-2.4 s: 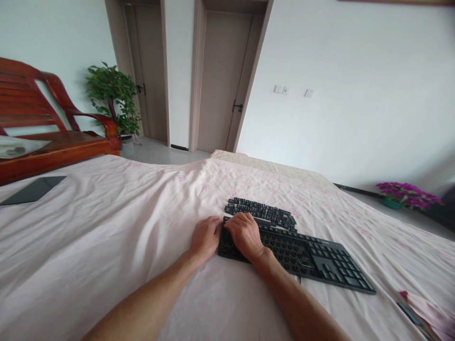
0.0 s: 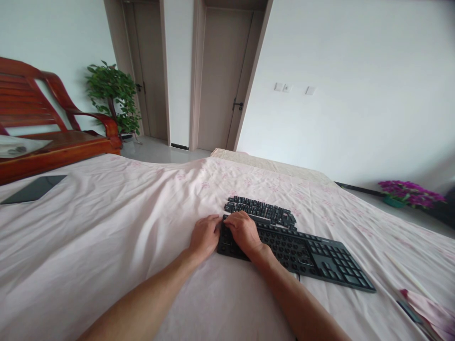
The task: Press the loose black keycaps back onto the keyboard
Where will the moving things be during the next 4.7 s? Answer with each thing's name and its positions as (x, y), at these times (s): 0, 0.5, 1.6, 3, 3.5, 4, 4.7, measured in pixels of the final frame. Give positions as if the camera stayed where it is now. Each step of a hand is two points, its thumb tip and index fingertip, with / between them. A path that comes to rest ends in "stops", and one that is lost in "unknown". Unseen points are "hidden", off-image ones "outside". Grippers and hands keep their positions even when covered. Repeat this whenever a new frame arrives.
black keycap: hidden hidden (240, 195) (233, 218) stops
right hand: (229, 223)/(225, 225) (229, 226)/(222, 229) (243, 194)/(240, 194) (234, 218)/(231, 218) (235, 223)/(232, 222) (232, 224)/(231, 225) (232, 225)/(231, 228)

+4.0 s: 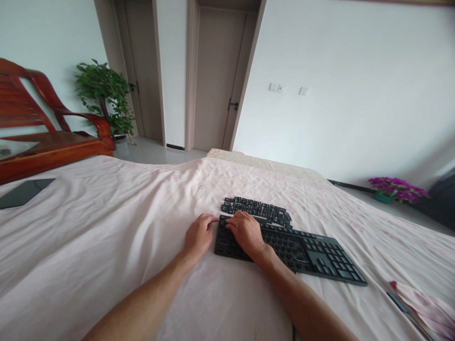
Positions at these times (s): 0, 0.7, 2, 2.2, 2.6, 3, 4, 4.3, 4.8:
black keycap: hidden hidden hidden hidden hidden (241, 196) (236, 206) (236, 221) (237, 222)
left hand: (209, 226)/(219, 220) (209, 225)/(219, 220) (210, 227)/(220, 220) (210, 228)/(220, 220) (209, 227)/(223, 218) (219, 231)/(230, 225) (209, 227)/(221, 219) stops
right hand: (228, 224)/(227, 225) (228, 225)/(228, 228) (233, 233)/(226, 228) (236, 236)/(227, 228) (248, 200)/(241, 198) (246, 195)/(241, 193) (239, 207)/(236, 208) (240, 225)/(237, 226) (240, 225)/(240, 230)

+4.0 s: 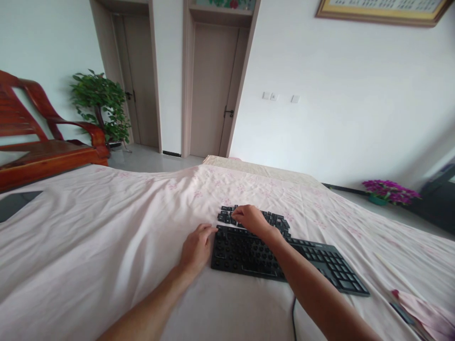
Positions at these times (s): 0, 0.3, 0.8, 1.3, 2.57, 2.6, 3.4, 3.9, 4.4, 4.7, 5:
black keycap: (232, 215) (233, 232) (234, 233) (233, 232) (231, 232) (231, 232) (232, 231) hidden hidden hidden hidden
right hand: (235, 217)/(233, 218) (237, 236)/(234, 237) (237, 236)/(237, 241) (236, 236)/(236, 240) (233, 239)/(233, 241) (233, 239)/(234, 241) (239, 246)/(232, 241) (247, 205)/(241, 204) (239, 205)/(237, 205) (237, 205)/(237, 206) (237, 204)/(234, 203)

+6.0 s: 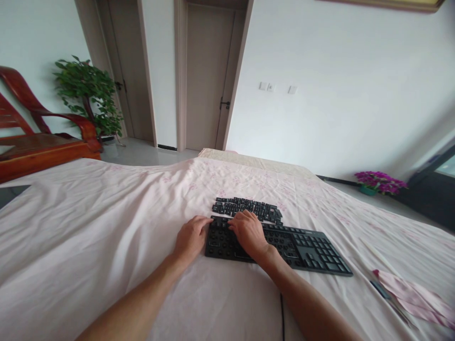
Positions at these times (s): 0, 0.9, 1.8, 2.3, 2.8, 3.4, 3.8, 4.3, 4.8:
black keycap: hidden hidden (236, 198) (236, 198) (236, 197) (233, 212) (234, 222) stops
right hand: (231, 226)/(231, 229) (236, 236)/(230, 231) (243, 197)/(236, 197) (238, 195)/(237, 197) (237, 197)/(237, 197) (236, 213)/(233, 212) (237, 228)/(235, 228) stops

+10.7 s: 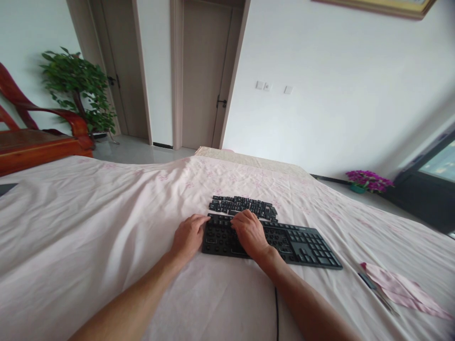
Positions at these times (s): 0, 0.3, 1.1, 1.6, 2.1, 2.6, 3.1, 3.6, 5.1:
black keycap: hidden hidden hidden hidden (242, 198) (238, 197) (237, 197) (239, 198) (243, 223)
left hand: (199, 228)/(211, 218) (199, 228)/(212, 219) (201, 226)/(211, 218) (234, 255)/(235, 229) (233, 249)/(235, 227) (231, 247)/(234, 227) (231, 247)/(234, 226) (230, 248)/(235, 226) (215, 232)/(225, 225)
right hand: (234, 225)/(233, 228) (237, 231)/(232, 227) (248, 221)/(236, 216) (245, 223)/(234, 217) (248, 200)/(241, 199) (242, 195)/(239, 196) (238, 197)/(237, 196) (243, 198)/(240, 202) (243, 225)/(241, 224)

